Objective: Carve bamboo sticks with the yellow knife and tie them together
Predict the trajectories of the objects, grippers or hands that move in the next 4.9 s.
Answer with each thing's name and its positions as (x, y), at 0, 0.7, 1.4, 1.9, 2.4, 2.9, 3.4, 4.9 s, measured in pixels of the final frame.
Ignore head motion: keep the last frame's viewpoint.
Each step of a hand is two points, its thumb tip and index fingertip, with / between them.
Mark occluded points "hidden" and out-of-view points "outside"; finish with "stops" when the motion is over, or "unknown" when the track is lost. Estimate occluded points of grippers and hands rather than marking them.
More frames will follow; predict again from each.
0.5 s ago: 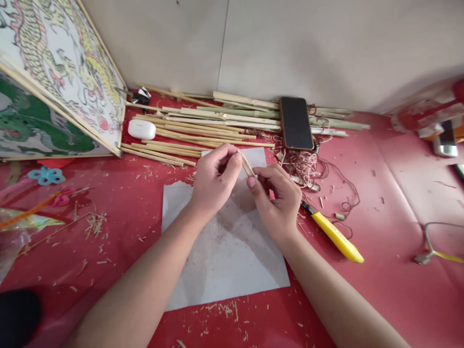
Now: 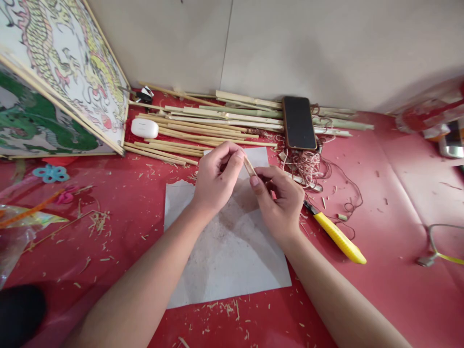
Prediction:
short pointed bamboo stick: (250, 168) (248, 169) (243, 197) (244, 202) (245, 199) (254, 185) (243, 207) (244, 199)
left hand: (249, 150)/(246, 164) (248, 152)/(249, 163) (214, 135)/(239, 150) (218, 135)/(239, 151) (220, 134)/(245, 156) (208, 129)/(239, 155) (202, 129)/(238, 157) (211, 130)/(241, 156)
right hand: (253, 178)/(250, 175) (252, 179)/(250, 170) (241, 196)/(227, 190) (242, 202)/(233, 201) (249, 198)/(239, 197) (254, 187)/(242, 182) (245, 202)/(233, 203) (247, 194)/(235, 192)

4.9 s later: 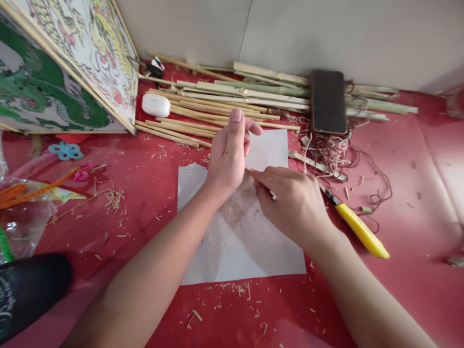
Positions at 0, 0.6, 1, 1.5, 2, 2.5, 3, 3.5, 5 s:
short pointed bamboo stick: (261, 185) (271, 167) (271, 165) (253, 193) (269, 166) (259, 178) (262, 177) (274, 165) (274, 150)
left hand: (235, 101)/(264, 136) (235, 101)/(264, 137) (238, 102)/(263, 136) (239, 105)/(264, 135) (240, 107)/(264, 135) (239, 106)/(264, 135) (239, 107)/(263, 137) (239, 108)/(261, 139) (275, 125)/(267, 144)
right hand: (265, 179)/(251, 178) (271, 173)/(257, 167) (271, 173)/(257, 166) (259, 182)/(246, 178) (268, 174)/(253, 168) (262, 178)/(247, 170) (266, 177)/(249, 170) (274, 171)/(262, 162) (280, 159)/(272, 150)

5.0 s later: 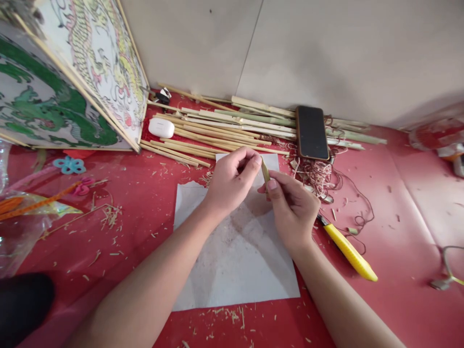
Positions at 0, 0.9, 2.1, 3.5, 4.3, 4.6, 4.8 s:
short pointed bamboo stick: (266, 175) (266, 175) (260, 177) (251, 206) (258, 187) stops
left hand: (267, 155)/(260, 169) (266, 156)/(262, 167) (253, 147)/(257, 156) (243, 139)/(254, 158) (246, 141)/(256, 159) (245, 138)/(255, 160) (240, 160)/(236, 193)
right hand: (271, 183)/(265, 174) (271, 182)/(266, 178) (262, 187)/(258, 174) (250, 202)/(235, 195) (259, 189)/(251, 179) stops

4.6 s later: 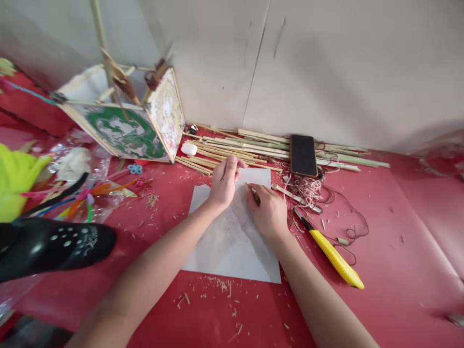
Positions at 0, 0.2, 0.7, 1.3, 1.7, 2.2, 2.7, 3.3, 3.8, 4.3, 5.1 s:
short pointed bamboo stick: (252, 192) (252, 192) (245, 202) (241, 205) (239, 206) (250, 198) (248, 199) (247, 194) (238, 196) (236, 199) (239, 190)
left hand: (231, 155)/(243, 170) (225, 165)/(227, 187) (224, 179)/(218, 197) (225, 179)/(219, 198) (224, 179)/(219, 197) (224, 179)/(221, 197) (224, 178)/(219, 196) (229, 181)/(230, 197) (235, 186)/(236, 199) (235, 186)/(237, 193) (239, 190)/(238, 195)
right hand: (250, 194)/(247, 187) (250, 195)/(246, 186) (242, 200)/(235, 196) (239, 203)/(231, 198) (240, 204)/(231, 199) (245, 200)/(238, 195) (245, 200)/(238, 195) (246, 195)/(242, 186) (240, 199)/(239, 189) (239, 205)/(237, 187) (244, 198)/(246, 188)

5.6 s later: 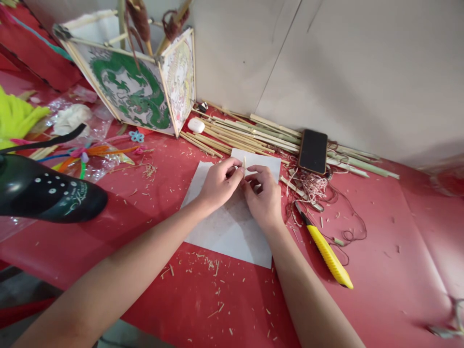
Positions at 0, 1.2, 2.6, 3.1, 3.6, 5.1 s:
short pointed bamboo stick: (244, 171) (238, 176) (251, 180) (254, 180) (251, 185) (251, 187)
left hand: (244, 169)/(244, 173) (241, 160)/(244, 167) stops
right hand: (245, 181)/(247, 170) (240, 186)/(236, 181) (248, 183)/(248, 168) (254, 183)/(247, 173) (247, 185)/(244, 177) (248, 187)/(243, 181)

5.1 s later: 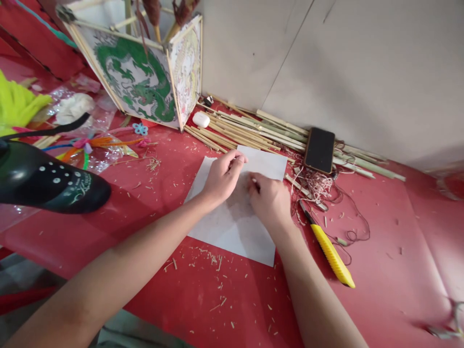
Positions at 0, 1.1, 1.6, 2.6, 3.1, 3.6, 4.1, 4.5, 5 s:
short pointed bamboo stick: (255, 184) (261, 181) (270, 167) (254, 190) (246, 197) (228, 201) (227, 206) (226, 211) (226, 215)
yellow utility knife: (328, 247) (328, 247) (328, 247) (329, 242) (311, 221) (272, 222) (255, 222) (251, 226) (250, 233)
left hand: (244, 156)/(247, 163) (244, 155)/(247, 163) (250, 160)/(252, 170) (255, 179)/(259, 194) (251, 175)/(252, 194) (226, 199)/(222, 213) (230, 215)/(222, 226) (234, 221)/(224, 225) (231, 224)/(222, 225)
right hand: (252, 183)/(247, 177) (260, 180)/(255, 173) (269, 170)/(279, 155) (327, 242)/(325, 231) (306, 219)/(298, 207) (263, 219)/(261, 204) (248, 224)/(248, 216) (244, 227)/(246, 217) (237, 231)/(245, 210)

